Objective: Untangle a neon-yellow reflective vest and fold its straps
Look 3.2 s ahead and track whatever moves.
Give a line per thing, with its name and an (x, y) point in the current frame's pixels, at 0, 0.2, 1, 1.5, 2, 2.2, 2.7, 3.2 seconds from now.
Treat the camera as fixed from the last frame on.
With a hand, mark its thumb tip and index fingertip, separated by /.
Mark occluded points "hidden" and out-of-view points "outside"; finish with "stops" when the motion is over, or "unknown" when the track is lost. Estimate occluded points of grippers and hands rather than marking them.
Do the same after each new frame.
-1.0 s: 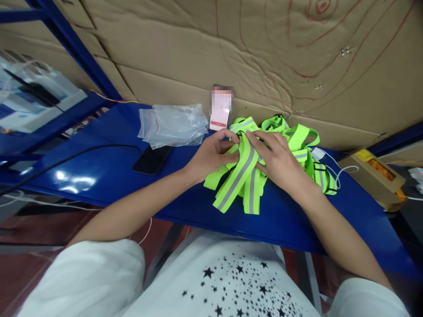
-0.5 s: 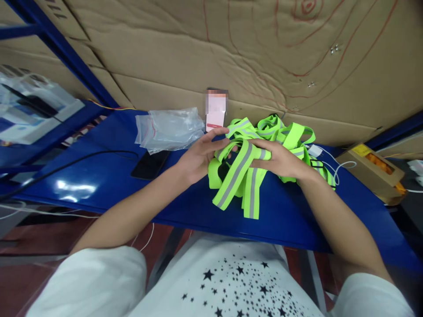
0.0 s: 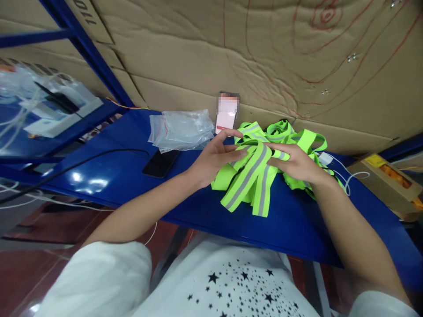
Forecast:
neon-yellow reflective strap vest: (251, 174) (250, 173) (251, 166) (248, 163) (248, 164) (248, 165) (251, 179) (249, 175)
left hand: (250, 153)/(242, 139) (254, 159)/(241, 144) (259, 165)/(248, 158) (243, 141)/(244, 140) (252, 158)/(249, 145) (256, 167)/(253, 153) (261, 179)/(261, 169) (262, 178)/(255, 164)
right hand: (266, 159)/(255, 143) (268, 158)/(254, 140) (279, 155)/(263, 133) (283, 153)/(262, 132) (281, 152)/(263, 129) (278, 157)/(262, 131) (262, 162)/(252, 143) (255, 163)/(249, 149)

